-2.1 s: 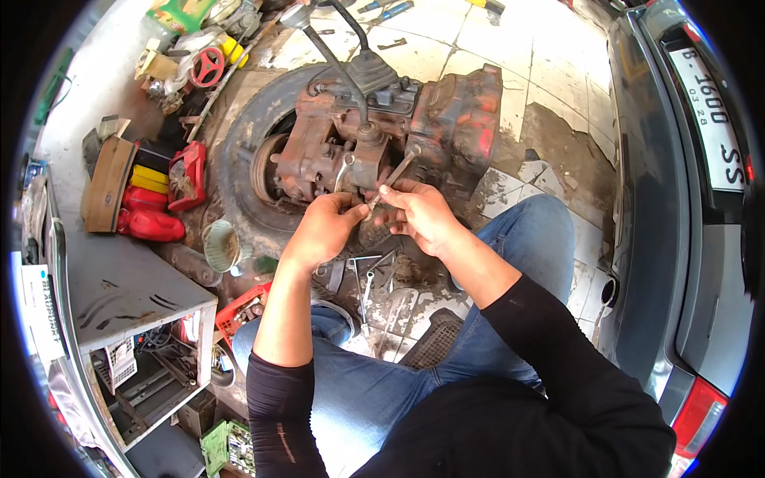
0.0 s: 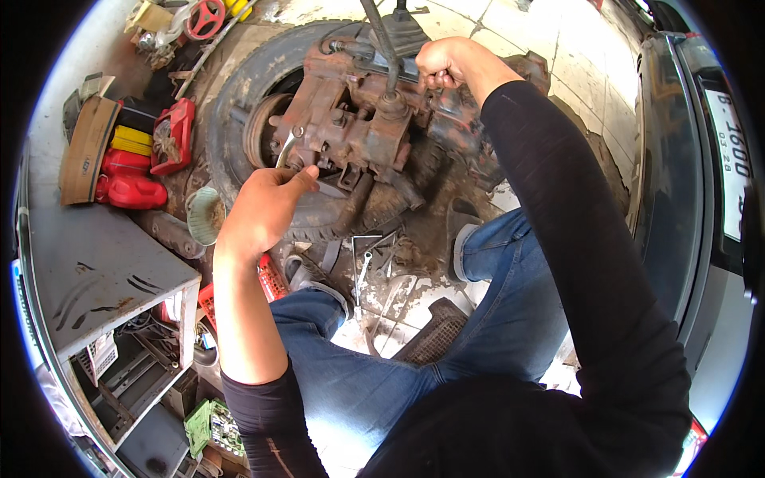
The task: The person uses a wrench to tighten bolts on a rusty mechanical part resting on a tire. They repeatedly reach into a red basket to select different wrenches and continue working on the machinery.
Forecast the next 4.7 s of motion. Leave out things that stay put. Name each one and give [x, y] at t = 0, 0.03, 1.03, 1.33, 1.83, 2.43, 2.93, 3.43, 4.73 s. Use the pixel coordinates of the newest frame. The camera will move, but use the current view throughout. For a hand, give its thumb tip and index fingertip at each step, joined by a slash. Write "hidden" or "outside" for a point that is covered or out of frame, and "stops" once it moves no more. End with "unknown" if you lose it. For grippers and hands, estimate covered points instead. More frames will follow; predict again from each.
silver offset ring wrench: [285, 155] [285, 154] [282, 163] [281, 162] [284, 165] [288, 170] [377, 171] [482, 80] [469, 18]
dark combination wrench: hidden hidden [425, 124] [415, 127] [411, 123] [406, 117] [374, 163] [373, 135] [437, 295]
left hand: [314, 170]/[306, 193] [314, 170]/[306, 193] [312, 176]/[304, 191] [309, 176]/[301, 193] [307, 183]/[299, 201] [312, 184]/[305, 200] [360, 142]/[379, 153] [374, 129]/[378, 145] [467, 312]/[439, 316]
right hand: [428, 74]/[422, 88] [428, 73]/[422, 87] [425, 136]/[426, 141] [412, 146]/[414, 142] [385, 135]/[407, 126] [392, 135]/[409, 125] [408, 174]/[408, 158] [500, 89]/[491, 99] [500, 30]/[498, 31]

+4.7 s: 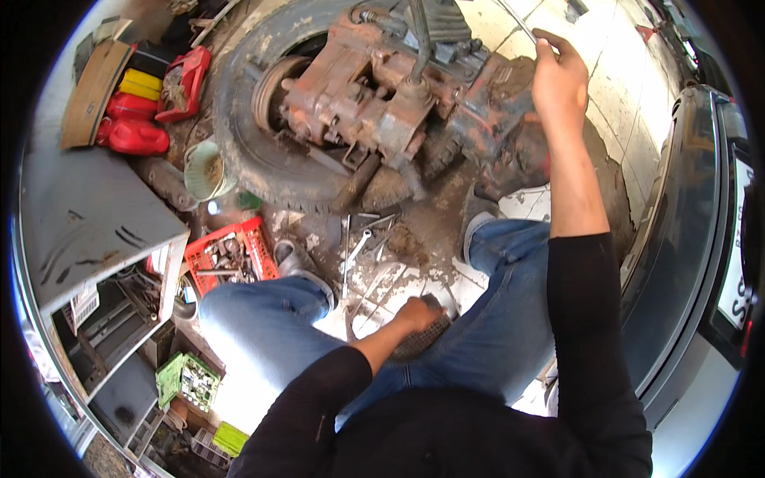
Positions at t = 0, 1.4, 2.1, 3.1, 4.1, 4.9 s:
silver offset ring wrench: [521, 24] [513, 38] [521, 38] [517, 37] hidden hidden
dark combination wrench: [423, 293] hidden [415, 113] hidden hidden hidden
dark brown plastic stool: [412, 335] [431, 323] stops
left hand: [449, 316]/[421, 313] [419, 108]/[399, 105] [417, 126]/[398, 130] [420, 96]/[399, 87] [436, 82]/[423, 77] [415, 102]/[390, 93]
right hand: [551, 46]/[548, 46] [529, 53]/[522, 58] [541, 53]/[528, 52] [537, 51]/[525, 53] [521, 48]/[517, 51] [537, 57]/[527, 60]

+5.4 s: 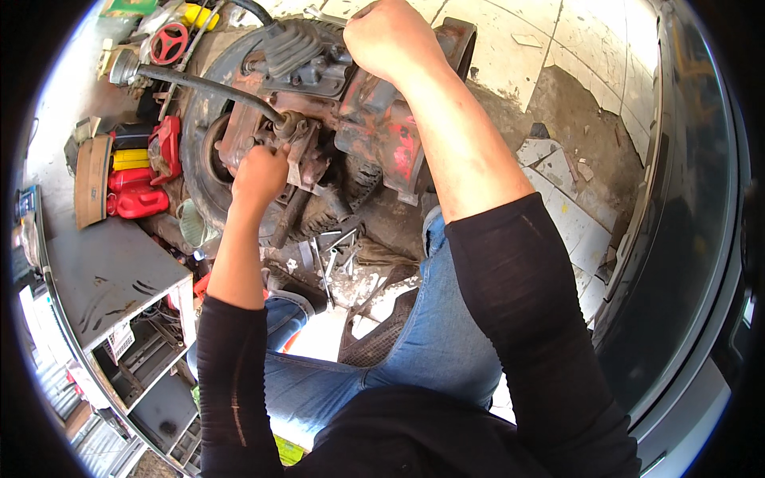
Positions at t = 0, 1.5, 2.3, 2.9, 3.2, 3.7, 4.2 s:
dark combination wrench: [290, 139] [329, 180] [314, 143] hidden hidden hidden hidden
left hand: [286, 148]/[275, 162] [330, 192]/[333, 196] [316, 163]/[312, 167] [292, 136]/[282, 134] [293, 117]/[282, 111] [299, 101]/[293, 94] [295, 115]/[292, 107]
right hand: [365, 28]/[370, 35] [381, 31]/[390, 40] [371, 26]/[380, 34] [375, 32]/[383, 40] [376, 33]/[383, 40] [375, 33]/[381, 39] [369, 44]/[373, 49]

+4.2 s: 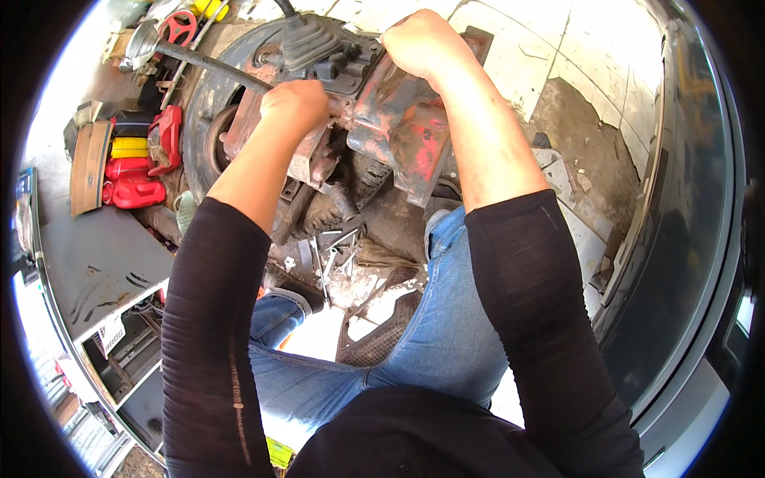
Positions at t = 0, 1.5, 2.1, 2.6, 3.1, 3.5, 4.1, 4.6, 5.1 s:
dark combination wrench: hidden hidden hidden hidden hidden hidden [320, 136] [320, 159] [321, 181]
left hand: [309, 109]/[306, 101] [305, 126]/[296, 124] [306, 116]/[295, 112] [301, 122]/[291, 118] [315, 138]/[308, 140] [315, 132]/[303, 132] [313, 154]/[302, 157] [308, 137]/[299, 136] [321, 187]/[311, 205]

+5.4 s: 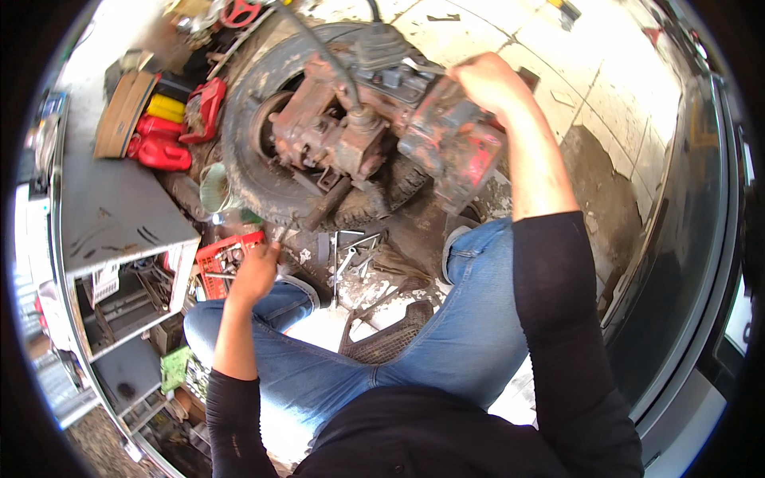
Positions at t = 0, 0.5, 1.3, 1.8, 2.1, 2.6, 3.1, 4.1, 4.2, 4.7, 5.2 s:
silver offset ring wrench: [435, 71] [309, 181] [251, 274] [256, 263] [257, 264] [255, 267] [259, 265] [208, 269] [299, 202] [395, 155] [388, 148]
dark combination wrench: [281, 237] [171, 291] [257, 303] hidden hidden hidden hidden hidden hidden hidden hidden
red plastic tool basket: [228, 266] [228, 266] [228, 266] [245, 292] [247, 291] [248, 291] [251, 286] [230, 266] stops
left hand: [275, 243]/[278, 261] [177, 306]/[192, 306] [259, 310]/[264, 311] [268, 293]/[258, 297] [277, 292]/[273, 295] [254, 306]/[251, 302] [261, 307]/[263, 306] [200, 294]/[192, 272] [230, 277]/[217, 234] [275, 235]/[276, 221] [279, 237]/[279, 229]
right hand: [452, 75]/[464, 85] [323, 161]/[338, 170] [253, 268]/[262, 262] [259, 261]/[266, 255] [259, 262]/[265, 256] [258, 264]/[264, 259] [262, 263]/[267, 257] [240, 273]/[225, 249] [299, 223]/[294, 195] [396, 154]/[395, 142] [387, 145]/[380, 144]

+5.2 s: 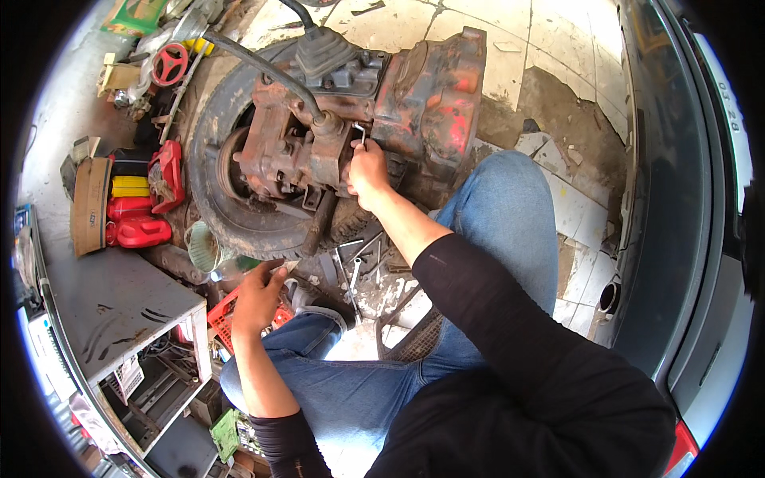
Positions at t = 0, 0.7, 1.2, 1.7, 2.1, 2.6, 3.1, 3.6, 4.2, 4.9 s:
silver offset ring wrench: [361, 147] [339, 167] [313, 175] [317, 182] [324, 196] [363, 149] [360, 155] stops
left hand: [283, 271]/[281, 263] [291, 242]/[296, 237] [321, 222]/[327, 230] [288, 225]/[305, 228] [310, 230]/[315, 238] [318, 246]/[315, 250] [320, 250]/[316, 252] [318, 251]/[311, 252] stops
right hand: [360, 145]/[352, 146] [339, 149]/[332, 154] [305, 179]/[297, 173] [317, 173]/[312, 167] [327, 177]/[320, 181] [362, 148]/[355, 149] [357, 146]/[349, 148] [361, 145]/[350, 152] [355, 145]/[351, 160] [352, 150]/[350, 160]

